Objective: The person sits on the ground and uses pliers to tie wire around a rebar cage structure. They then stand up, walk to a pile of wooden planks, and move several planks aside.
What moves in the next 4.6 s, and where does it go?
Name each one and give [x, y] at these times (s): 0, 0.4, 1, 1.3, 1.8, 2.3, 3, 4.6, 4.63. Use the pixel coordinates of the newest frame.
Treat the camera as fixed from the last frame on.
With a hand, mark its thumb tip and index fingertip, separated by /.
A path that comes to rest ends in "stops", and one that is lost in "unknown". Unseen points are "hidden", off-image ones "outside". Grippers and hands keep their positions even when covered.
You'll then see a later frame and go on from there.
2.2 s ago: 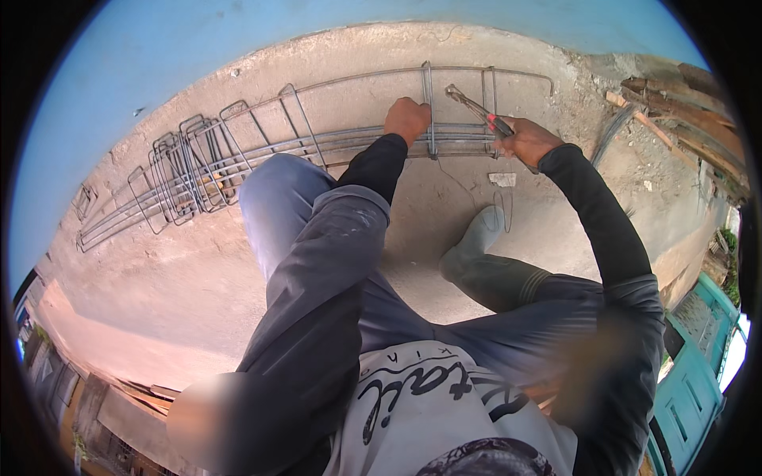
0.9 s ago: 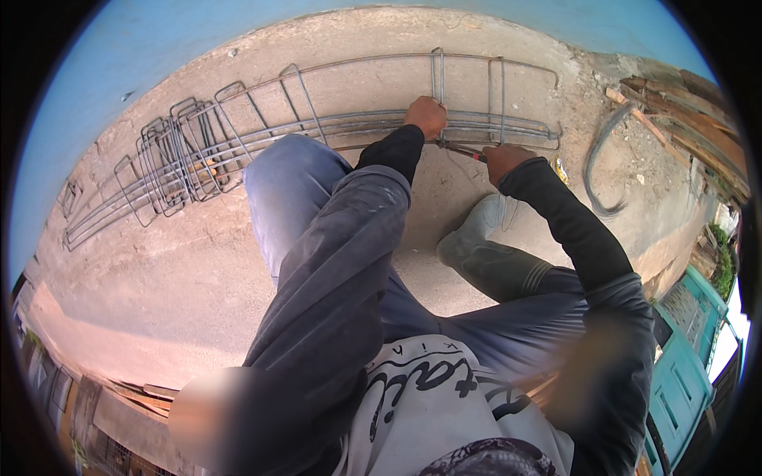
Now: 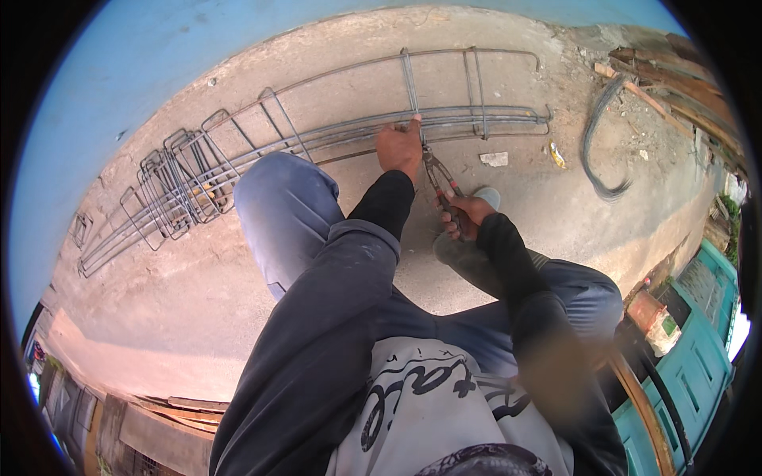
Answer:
pliers with red-banded handles: [443, 186] [453, 183] [454, 190] [470, 180] [471, 170] [456, 188] [463, 185] [454, 188] [454, 189]
left hand: [418, 122]/[406, 134] [443, 149]/[449, 157] [439, 144]/[447, 152] [452, 143]/[453, 149] [456, 139]/[458, 147] [455, 149]/[459, 157] [459, 150]/[462, 155] [452, 154]/[455, 162] [451, 154]/[454, 161]
right hand: [445, 194]/[440, 203] [461, 199]/[470, 184] [447, 200]/[449, 208] [485, 194]/[488, 184] [492, 180]/[488, 164] [459, 216]/[465, 218] [468, 206]/[471, 211] [452, 209]/[456, 211] [452, 207]/[457, 205]

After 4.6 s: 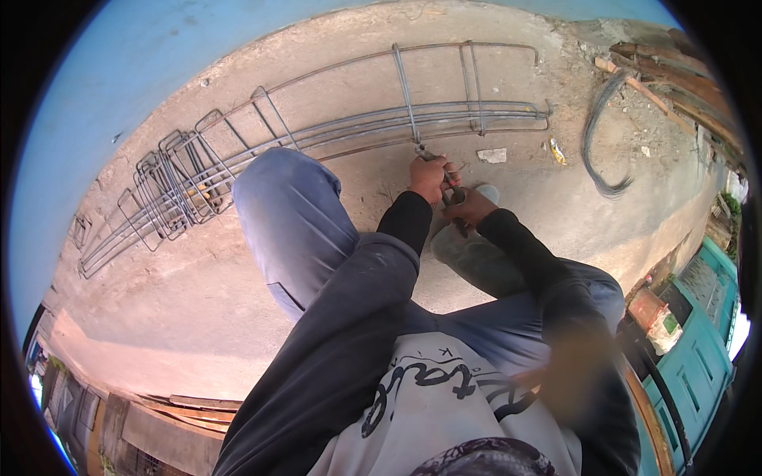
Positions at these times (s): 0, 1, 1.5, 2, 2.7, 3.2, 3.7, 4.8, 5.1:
pliers with red-banded handles: [450, 186] [447, 184] [447, 185] [453, 187] [437, 191] [476, 133] [469, 73] [533, 118] [533, 118]
short piece of thin tie wire: hidden hidden hidden hidden hidden hidden [426, 72] [453, 72] [486, 82]
left hand: [447, 150]/[450, 158] [453, 162]/[450, 174] [447, 147]/[448, 158] [444, 150]/[447, 157] [434, 148]/[435, 162] [468, 124]/[459, 143] [436, 60]/[433, 72] [447, 63]/[455, 82] [480, 80]/[485, 104]
right hand: [449, 204]/[454, 202] [449, 200]/[448, 195] [438, 199]/[441, 207] [448, 210]/[458, 201] [433, 212]/[438, 216] [489, 148]/[500, 156] [503, 94]/[509, 108] [491, 82]/[474, 58] [489, 48]/[466, 53]

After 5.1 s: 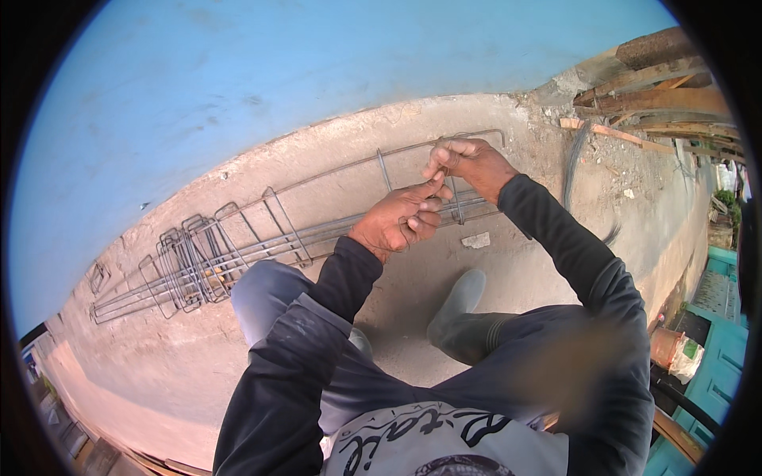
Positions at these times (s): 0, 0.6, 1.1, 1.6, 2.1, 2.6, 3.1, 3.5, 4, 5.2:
short piece of thin tie wire: [443, 176] [418, 139] [390, 148] [387, 165] [394, 161] [372, 164] [376, 156] stops
left hand: [438, 176]/[446, 195] [412, 137]/[411, 133] [374, 127]/[388, 137] [364, 126]/[370, 132] [364, 137]/[361, 146] [367, 151]/[360, 162] [376, 148]/[375, 149] [380, 143]/[378, 146] [374, 145]/[371, 150] [369, 156]/[374, 160]
right hand: [438, 147]/[426, 154] [423, 142]/[420, 160] [404, 160]/[395, 168] [406, 180]/[395, 187] [404, 190]/[398, 191] [381, 180]/[375, 178] [379, 164]/[374, 164] [374, 158]/[378, 159] [375, 156]/[381, 159] [376, 155]/[385, 160]

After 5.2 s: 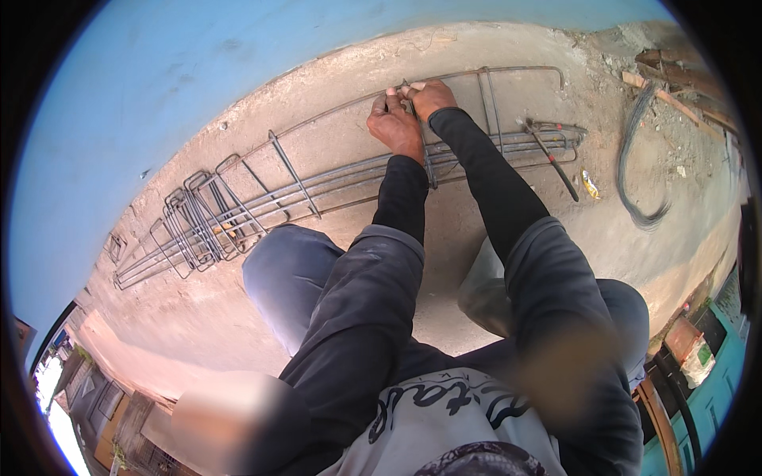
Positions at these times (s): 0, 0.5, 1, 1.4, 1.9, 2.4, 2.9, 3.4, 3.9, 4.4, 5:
pliers with red-banded handles: [550, 152] [550, 152] [550, 152] [550, 152] [550, 152] [550, 152] [550, 152] [550, 152] [552, 153] [591, 131] [585, 93]
short piece of thin tie wire: [404, 92] [402, 89] [399, 85] [400, 85] [400, 87] [399, 74] [390, 70] [454, 58] [445, 62] stops
left hand: [391, 89]/[399, 94] [394, 94]/[404, 96] [394, 92]/[398, 86] [398, 98]/[397, 86] [395, 91]/[398, 88] [409, 87]/[401, 87] [413, 85]/[403, 87] [410, 85]/[405, 82] [411, 83]/[403, 76] [410, 82]/[400, 77] [404, 88]/[394, 84]
right hand: [402, 87]/[413, 92] [400, 86]/[422, 91] [401, 87]/[418, 95] [400, 87]/[412, 95] [401, 90]/[414, 93] [418, 68]/[421, 62] [406, 61]/[404, 57] [478, 42]/[478, 50] [559, 172]/[558, 154] [582, 144]/[584, 140] [570, 101]/[577, 105]

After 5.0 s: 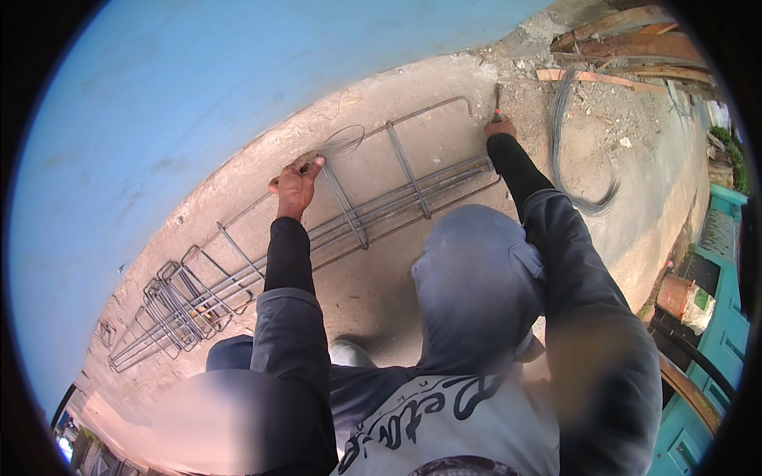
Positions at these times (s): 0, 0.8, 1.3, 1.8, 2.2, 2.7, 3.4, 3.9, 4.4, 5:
pliers with red-banded handles: [498, 109] [521, 181] [378, 142] [410, 182] [403, 167] [358, 149] [350, 196] [355, 149] [317, 137] [312, 138]
short piece of thin tie wire: [344, 139] [344, 139] [344, 139] [344, 139] [344, 139] [344, 139] [344, 139] [344, 139] [344, 139] [332, 125]
right hand: [491, 119]/[499, 120] [514, 205]/[515, 197] [406, 149]/[407, 138] [427, 204]/[423, 191] [433, 179]/[421, 154] [403, 148]/[393, 136] [366, 197]/[367, 193] [418, 134]/[384, 122] [376, 90]/[327, 106] [356, 101]/[329, 94]

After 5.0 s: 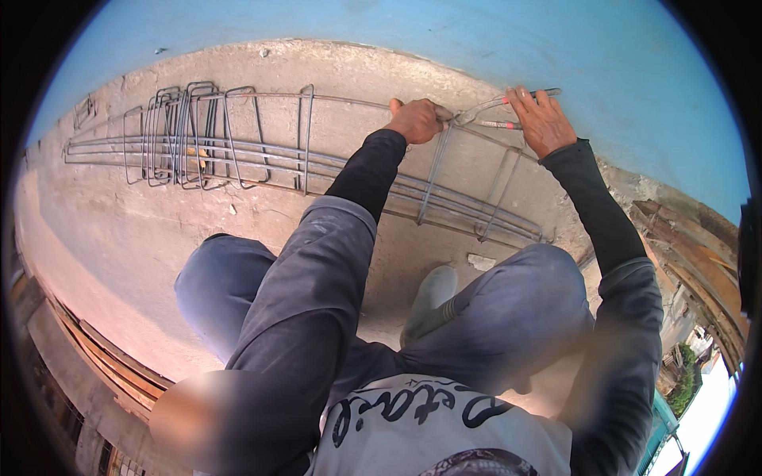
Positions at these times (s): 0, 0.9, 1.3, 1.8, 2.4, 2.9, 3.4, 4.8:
pliers with red-banded handles: [494, 112] [493, 115] [494, 119] [493, 114] [507, 122] [522, 115] stops
short piece of thin tie wire: [502, 114] [502, 88] [510, 89] [507, 80] [510, 79] hidden hidden hidden
left hand: [447, 128]/[447, 120] [445, 126]/[445, 121] [445, 126]/[447, 122] [445, 126]/[447, 121] [500, 129]/[505, 110] [523, 130]/[521, 106] [522, 126]/[519, 94] [511, 122]/[513, 105]
right hand: [522, 116]/[511, 92] [518, 117]/[518, 108] [524, 116]/[520, 113] [511, 119]/[519, 115] [523, 124]/[519, 103] [532, 137]/[534, 140] [536, 109]/[537, 99] [530, 119]/[534, 110]

